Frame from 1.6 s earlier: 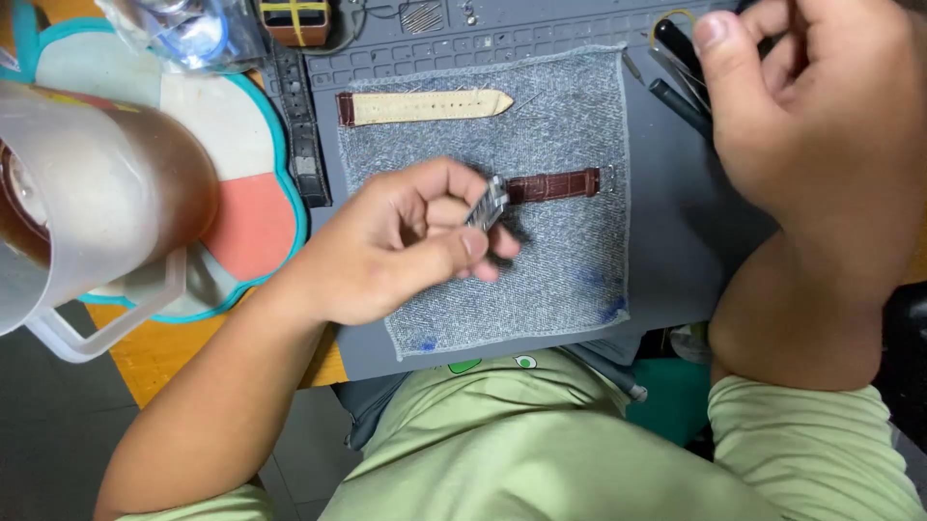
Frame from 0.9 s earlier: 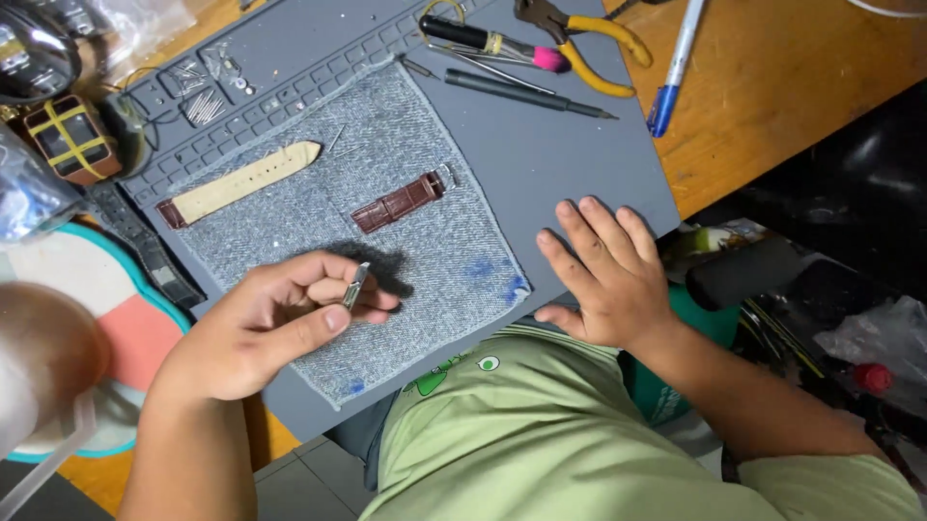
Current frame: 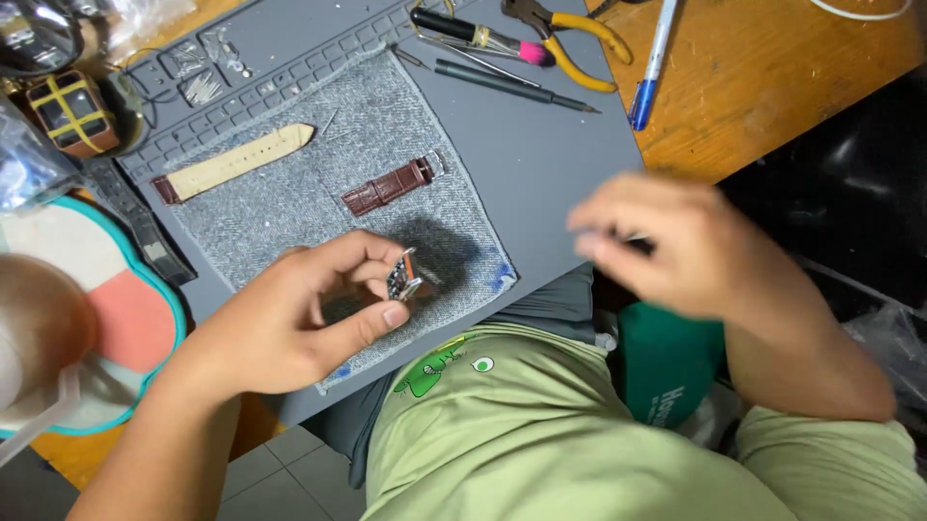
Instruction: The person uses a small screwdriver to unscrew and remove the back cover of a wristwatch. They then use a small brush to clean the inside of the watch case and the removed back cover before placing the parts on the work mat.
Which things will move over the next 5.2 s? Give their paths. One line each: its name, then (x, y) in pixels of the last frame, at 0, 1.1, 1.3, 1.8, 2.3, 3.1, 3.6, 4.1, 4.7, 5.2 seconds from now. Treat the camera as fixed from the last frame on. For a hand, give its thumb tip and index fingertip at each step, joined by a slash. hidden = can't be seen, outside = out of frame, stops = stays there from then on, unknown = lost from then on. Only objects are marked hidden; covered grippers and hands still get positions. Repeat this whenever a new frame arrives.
rectangular metal watch case: (403, 275) (390, 283) (386, 276) (386, 276) (383, 277) (355, 269) (374, 271) (396, 281) (398, 264) (400, 259)
long black screwdriver: (507, 85) hidden hidden hidden hidden (523, 170) (497, 48) outside hidden hidden
black brush with pink tip: (481, 35) (481, 35) (481, 35) (481, 35) (481, 35) (481, 35) (481, 35) (481, 35) (481, 35) (449, 33)
left hand: (400, 313)/(405, 279) (377, 317)/(401, 296) (374, 310)/(399, 293) (373, 308)/(399, 288) (372, 310)/(400, 289) (348, 309)/(373, 269) (368, 307)/(384, 270) (388, 310)/(408, 272) (390, 291)/(414, 256) (394, 281)/(419, 249)
right hand: (583, 245)/(572, 228) outside unknown

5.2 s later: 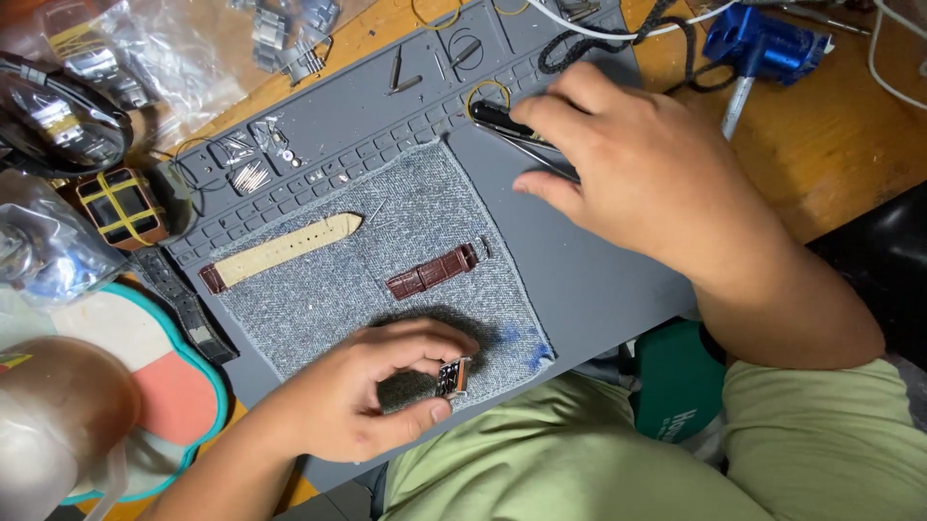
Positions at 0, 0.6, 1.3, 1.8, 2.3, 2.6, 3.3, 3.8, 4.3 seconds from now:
rectangular metal watch case: (452, 378) (454, 371) (463, 371) (405, 386) (391, 404) (360, 368) (343, 353) (339, 353) (336, 365)
long black screwdriver: hidden hidden (583, 135) (593, 285) (398, 351) (374, 310) (360, 300) (364, 297) (370, 301)
black brush with pink tip: (500, 117) (580, 140) (571, 83) stops
small metal screwdriver bit: (434, 173) (434, 173) (434, 173) (502, 218) (420, 173) (447, 162) (427, 217) (435, 216) hidden
left hand: (446, 407)/(469, 365) (449, 394)/(469, 357) (459, 400)/(478, 357) (400, 431)/(426, 365) (387, 445)/(408, 387) (360, 411)/(372, 356) (348, 391)/(365, 338) (345, 391)/(355, 337) (335, 406)/(359, 346)
right hand: (524, 175)/(530, 119) (588, 157)/(583, 128) (552, 144)/(546, 104) (504, 234)/(513, 228) (423, 201)/(430, 189) (440, 178)/(454, 136) (430, 205)/(415, 220) (434, 244)/(389, 139) (398, 264)/(387, 232)

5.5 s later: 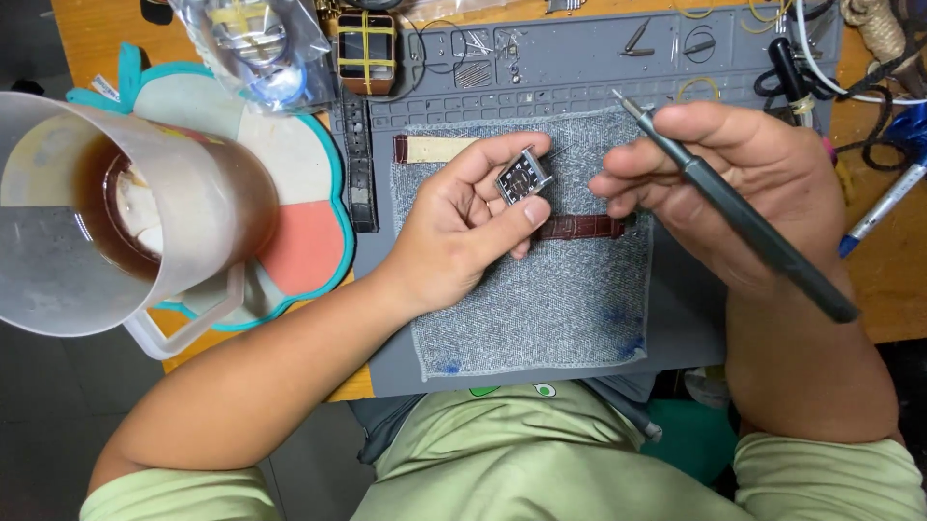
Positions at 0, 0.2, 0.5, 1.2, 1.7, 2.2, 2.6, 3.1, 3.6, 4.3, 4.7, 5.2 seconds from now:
rectangular metal watch case: (523, 177) (531, 181) (521, 206) (528, 214) (535, 208) (543, 241) (538, 242) (550, 230) (535, 221) (540, 217) stops
long black screwdriver: (742, 214) (753, 192) (751, 208) (643, 235) (647, 250) (647, 258) (644, 272) (647, 252) (646, 250) (684, 292) stops
small metal screwdriver bit: (624, 101) (606, 139) (585, 172) (575, 135) (583, 150) (593, 161) (599, 172) (578, 157) (572, 155) (564, 222) (560, 220) (561, 215)
left hand: (540, 209)/(546, 144) (512, 177)/(567, 186) (506, 174)/(572, 162) (506, 172)/(579, 204) (544, 234)/(570, 179) (557, 256)/(572, 198) (547, 248)/(574, 208) (552, 249)/(564, 191) (556, 245)/(539, 186) (544, 223)/(549, 183) stops
right hand: (676, 202)/(662, 118) (669, 183)/(641, 137) (664, 202)/(640, 167) (557, 237)/(575, 200) (571, 231)/(584, 222) (572, 243)/(591, 231) (579, 243)/(594, 244) (562, 236)/(583, 220) (553, 244)/(582, 218) (658, 268)/(614, 235) (646, 266)/(606, 234) (628, 255)/(601, 236)

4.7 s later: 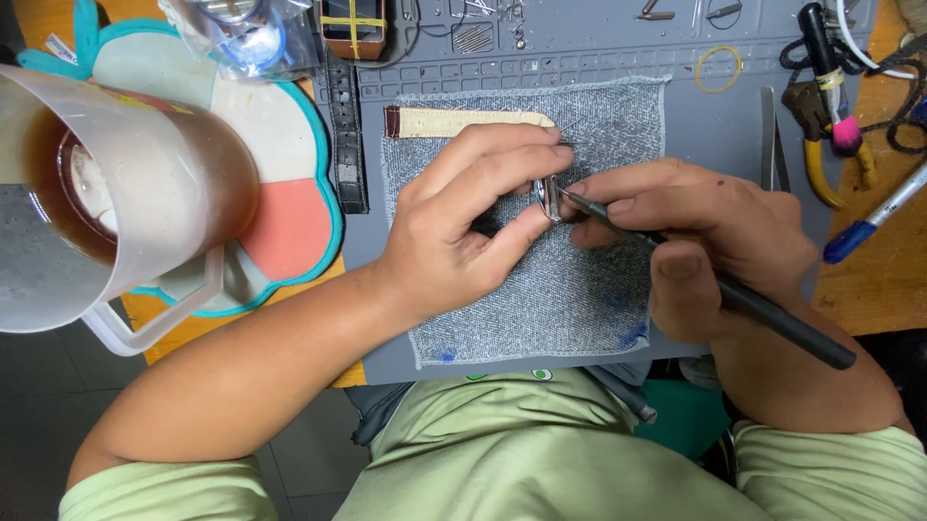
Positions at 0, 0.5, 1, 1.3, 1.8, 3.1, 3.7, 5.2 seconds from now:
rectangular metal watch case: (549, 197) (548, 191) (563, 205) (566, 208) (563, 196) (531, 167) stops
long black screwdriver: (710, 279) (703, 280) (718, 286) (723, 279) (777, 267) (750, 274) (747, 253) (739, 256)
small metal screwdriver bit: (571, 197) (572, 191) (588, 205) (591, 207) (615, 192) (582, 209) (585, 188) (571, 200)
left hand: (548, 203)/(563, 159) (547, 198)/(561, 155) (559, 219)/(579, 170) (565, 224)/(583, 178) (573, 219)/(578, 161) (512, 182)/(546, 101) (509, 172)/(553, 108) (510, 167)/(561, 113)
right hand: (670, 251)/(621, 214) (647, 238)/(616, 216) (628, 230)/(608, 227) (633, 224)/(609, 216) (691, 199)/(650, 193) (667, 259)/(635, 214) (674, 247)/(643, 197) (649, 242)/(624, 207)

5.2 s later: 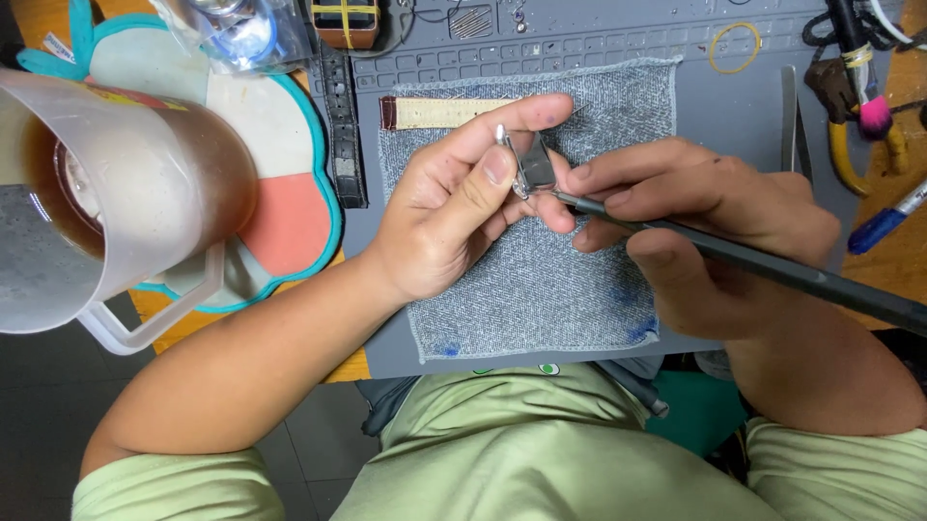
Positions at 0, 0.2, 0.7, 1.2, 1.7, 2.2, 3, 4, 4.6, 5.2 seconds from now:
rectangular metal watch case: (527, 161) (526, 160) (525, 159) (514, 155) (510, 149) (509, 143) (516, 144) (501, 138) (514, 137) (514, 144)
long black screwdriver: (742, 256) (741, 256) (736, 258) (679, 289) (645, 295) (635, 308) (669, 290) (605, 300) (676, 268) (724, 254)
small metal screwdriver bit: (565, 197) (564, 198) (557, 195) (546, 192) (540, 187) (537, 186) (546, 191) (534, 181) (550, 178) (561, 184)
left hand: (502, 162)/(558, 104) (502, 162)/(559, 103) (508, 165)/(556, 111) (492, 158)/(541, 109) (489, 150)/(529, 99) (486, 149)/(527, 96) (495, 152)/(537, 98) (481, 143)/(519, 90) (487, 139)/(532, 83) (483, 132)/(544, 95)
right hand: (645, 241)/(621, 203) (642, 242)/(619, 204) (621, 231)/(608, 206) (586, 247)/(576, 221) (576, 255)/(565, 223) (567, 257)/(564, 229) (582, 252)/(574, 216) (545, 257)/(547, 222) (592, 218)/(581, 204) (639, 214)/(606, 210)

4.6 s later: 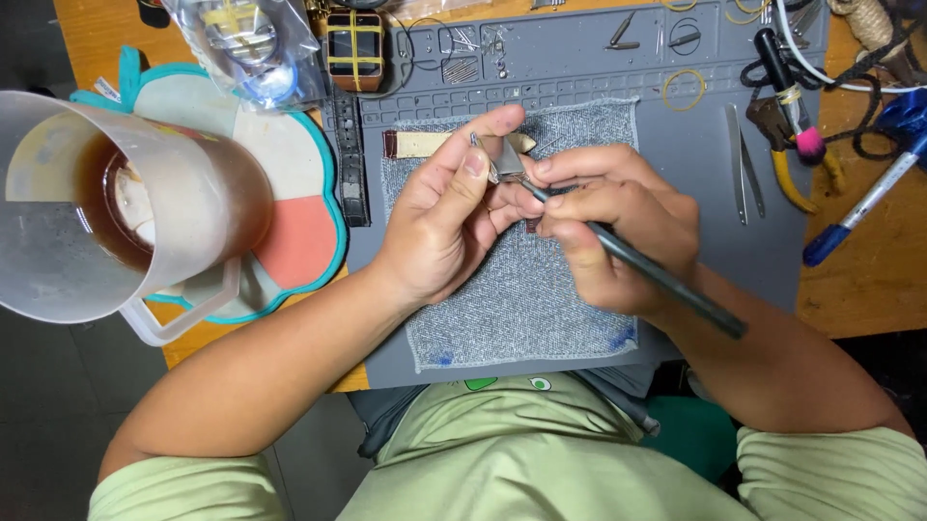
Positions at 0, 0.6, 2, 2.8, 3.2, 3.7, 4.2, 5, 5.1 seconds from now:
long black screwdriver: (632, 256) (667, 242) (629, 278) (625, 287) (612, 288) (604, 288) (625, 284) (625, 264) (621, 260)
small metal screwdriver bit: (527, 185) (536, 190) (521, 206) (524, 206) (519, 205) (519, 201) (530, 201) (522, 195) (519, 191)
left hand: (477, 158)/(514, 115) (473, 153)/(524, 123) (474, 156)/(525, 150) (470, 157)/(522, 152) (467, 157)/(518, 146) (464, 152)/(516, 146) (469, 152)/(524, 142) (468, 155)/(520, 120) (470, 155)/(521, 120)
right hand: (561, 216)/(554, 207) (597, 210)/(574, 212) (557, 254)/(549, 233) (562, 260)/(552, 244) (554, 259)/(545, 244) (552, 260)/(542, 244) (573, 260)/(555, 238) (568, 238)/(567, 219) (567, 236)/(562, 216)

